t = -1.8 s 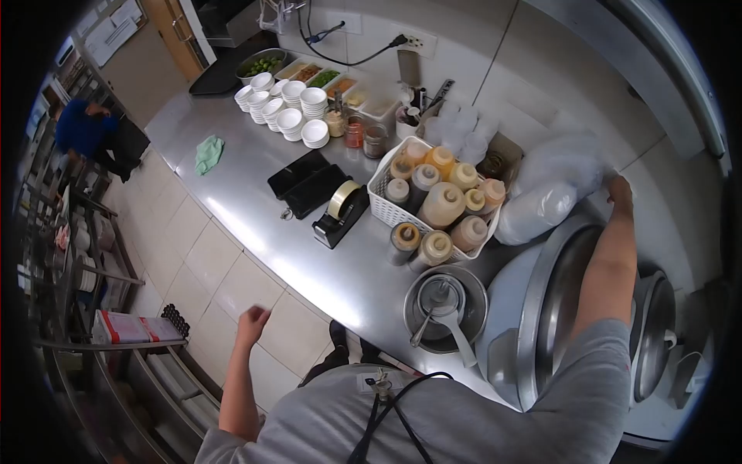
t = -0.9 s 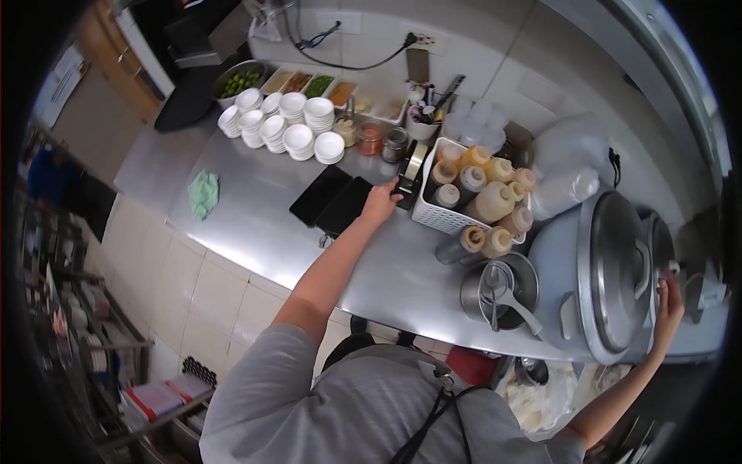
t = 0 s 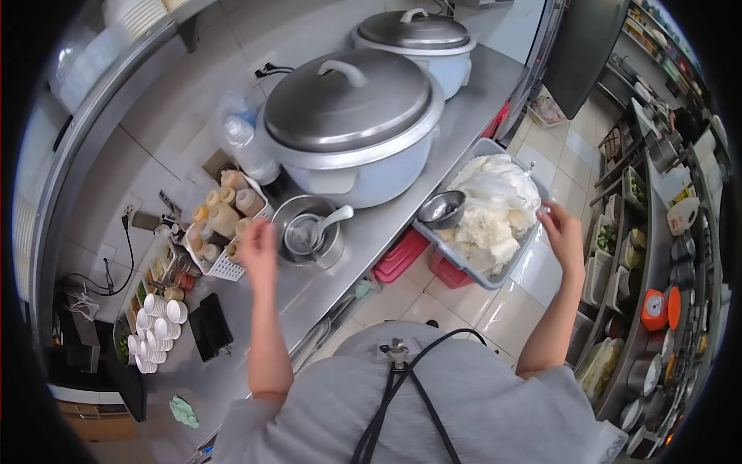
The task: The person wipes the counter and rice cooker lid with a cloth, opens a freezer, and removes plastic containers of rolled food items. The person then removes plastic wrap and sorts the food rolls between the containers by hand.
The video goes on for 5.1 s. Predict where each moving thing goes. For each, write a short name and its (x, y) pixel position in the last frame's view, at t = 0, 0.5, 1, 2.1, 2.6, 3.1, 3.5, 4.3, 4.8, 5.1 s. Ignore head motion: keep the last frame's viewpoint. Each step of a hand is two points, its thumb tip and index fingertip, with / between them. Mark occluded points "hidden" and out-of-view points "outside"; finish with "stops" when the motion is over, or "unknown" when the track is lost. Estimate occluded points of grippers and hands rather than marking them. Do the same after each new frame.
green cleaning cloth: (183, 411) (183, 411) (183, 411) (183, 411) (183, 411) (185, 410) (141, 348) (291, 116) (363, 70) (342, 52)
large pale blue rice cooker with steel lid: (351, 128) (353, 127) (346, 128) (337, 119) stops
left hand: (269, 227)/(266, 219) (329, 181)/(342, 186) (334, 180)/(343, 186) (318, 180)/(320, 192) (207, 378)/(207, 384) (194, 414)/(191, 417) (132, 356)/(131, 348) (266, 197)/(260, 187) (306, 134)/(276, 110) (306, 134)/(277, 113)
right hand: (540, 214)/(545, 205) (485, 214)/(484, 203) (431, 145)/(427, 151) (413, 137)/(413, 138) (482, 145)/(482, 146) (434, 125)/(432, 125) (200, 284)/(205, 277) (280, 132)/(278, 114) (345, 69)/(341, 63) (330, 50)/(331, 48)

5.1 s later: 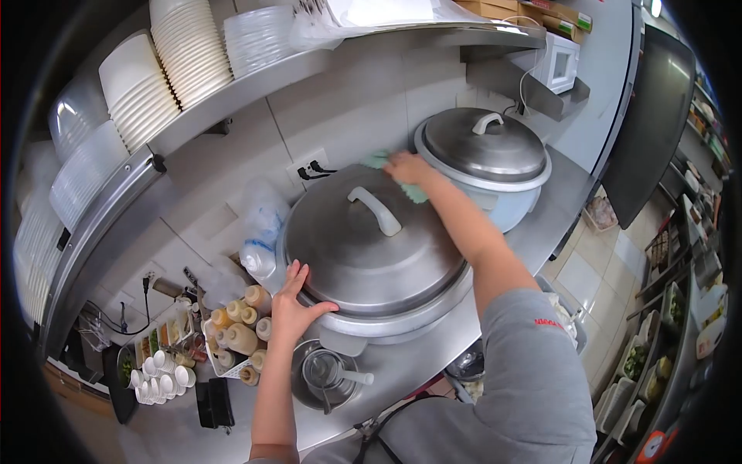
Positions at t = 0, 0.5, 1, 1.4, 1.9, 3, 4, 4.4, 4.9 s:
green cleaning cloth: (399, 175) (386, 287) (327, 204) (300, 336) (298, 280) (483, 289) (433, 337) (304, 425) (257, 443)
left hand: (335, 308)/(305, 269) (336, 309)/(302, 269) (328, 314)/(266, 272) (308, 346)/(242, 308) (282, 298)/(253, 270) (353, 290)/(331, 260) (250, 409)/(252, 407) (241, 455)/(245, 454) (288, 427)/(287, 412)
right hand: (384, 171)/(386, 163) (396, 306)/(382, 283) (301, 208)/(306, 202) (342, 347)/(329, 336) (323, 299)/(319, 274) (492, 285)/(492, 271) (428, 348)/(432, 330) (324, 446)/(310, 432) (287, 455)/(267, 446)

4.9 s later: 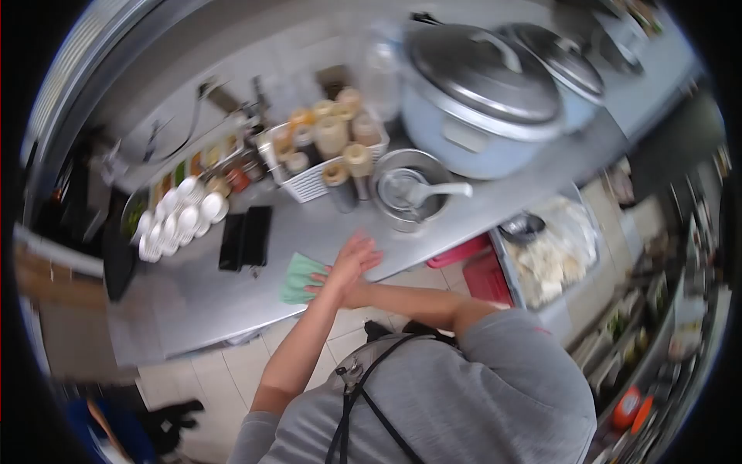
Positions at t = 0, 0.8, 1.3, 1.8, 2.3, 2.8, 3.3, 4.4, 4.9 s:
green cleaning cloth: (305, 280) (398, 253) (293, 304) (208, 282) (188, 337) (353, 275) (344, 290) (295, 225) (370, 229)
left hand: (368, 242)/(361, 230) (339, 199)/(333, 199) (269, 329)/(262, 322) (213, 350)/(215, 346) (170, 361)/(173, 359) (220, 293)/(224, 291) (278, 302)/(296, 303) (318, 253)/(316, 250) (402, 242)/(400, 241)
right hand: (332, 300)/(311, 288) (396, 286)/(386, 262) (311, 332)/(289, 326) (191, 302)/(180, 294) (176, 349)/(164, 342) (350, 297)/(327, 274) (328, 292)/(342, 286) (466, 454)/(478, 450) (542, 397)/(551, 387)

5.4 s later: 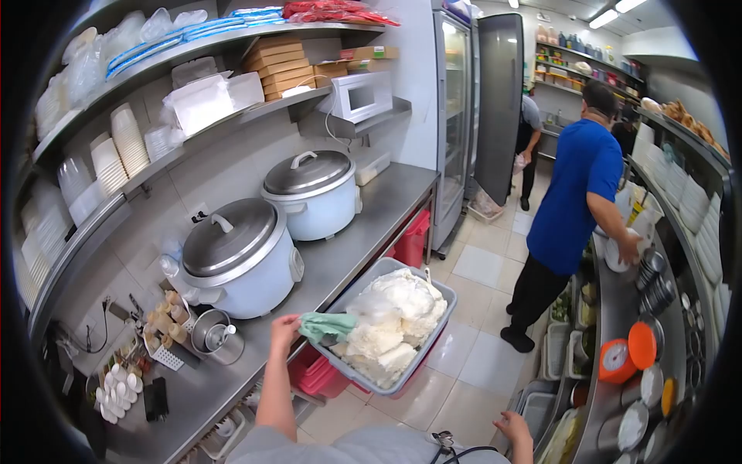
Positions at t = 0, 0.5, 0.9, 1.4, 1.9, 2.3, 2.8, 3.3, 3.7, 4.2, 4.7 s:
green cleaning cloth: (327, 326) (171, 362) (186, 382) (186, 382) (186, 382) hidden hidden hidden hidden hidden hidden
glass refrigerator door: (453, 128) (453, 128) (453, 128) (453, 128) (453, 128) (453, 128) (453, 128) (453, 128) (453, 128) (453, 128) (441, 103)
dark gray freezer door: (499, 107) (499, 107) (499, 107) (499, 107) (499, 107) (499, 107) (499, 107) (499, 107) (499, 107) (506, 71) (508, 77)
left hand: (300, 322)/(301, 318) (181, 365)/(167, 362) (262, 371)/(260, 370) (430, 245)/(427, 244) (438, 234)/(436, 234) (407, 211)/(406, 212) (494, 185)/(494, 185) (441, 152)/(440, 153) (435, 121)/(434, 120) (446, 92)/(441, 89) (450, 94)/(445, 93)
right hand: (494, 423)/(503, 414) (511, 335)/(513, 324) (500, 306)/(501, 297) (539, 271)/(540, 267) (534, 233)/(533, 230) (520, 189)/(517, 190) (527, 179)/(523, 182) (511, 168)/(510, 171) (503, 159)/(503, 159) (509, 126)/(519, 121) (512, 127)/(522, 122)

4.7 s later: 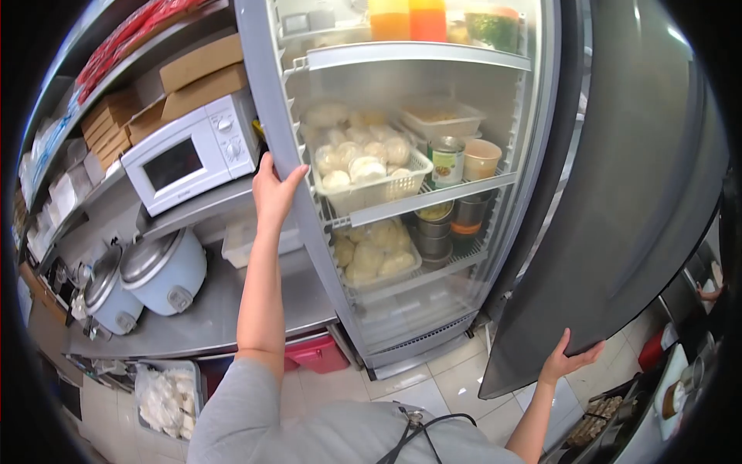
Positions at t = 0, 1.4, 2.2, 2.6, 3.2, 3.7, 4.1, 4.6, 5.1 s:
glass refrigerator door: (400, 162) (398, 257) (392, 148) (408, 144) stops
dark gray freezer door: (620, 209) (552, 288) (628, 204) (633, 200) (640, 194) (634, 221) (622, 237) (586, 224) (587, 247)
left hand: (303, 173)/(281, 170) (339, 282)/(363, 274) (303, 218)/(306, 198) (309, 217)/(274, 186) (322, 216)/(282, 189) (318, 213)/(284, 191) stops

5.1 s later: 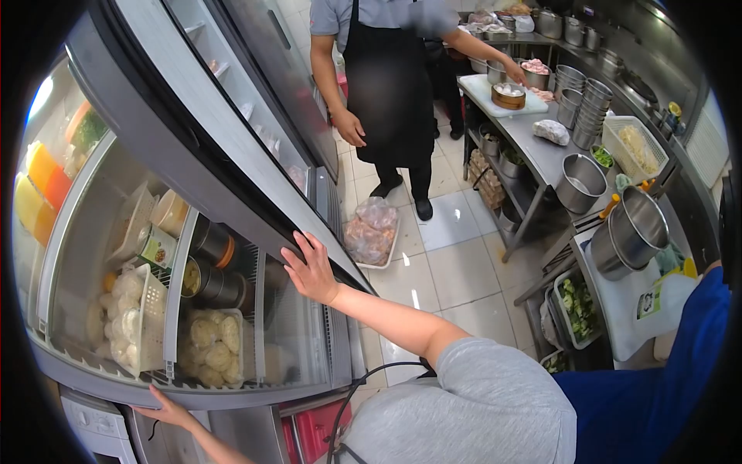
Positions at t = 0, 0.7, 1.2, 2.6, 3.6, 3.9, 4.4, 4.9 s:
dark gray freezer door: (215, 174) (224, 191) (231, 203) (207, 300) (211, 289) stops
left hand: (147, 387)/(130, 402) (147, 387)/(130, 401) (149, 385)/(131, 402) (244, 421)/(234, 432) (271, 402)/(251, 403) (330, 416)/(330, 414) (321, 395)/(321, 394) (290, 356)/(282, 349)

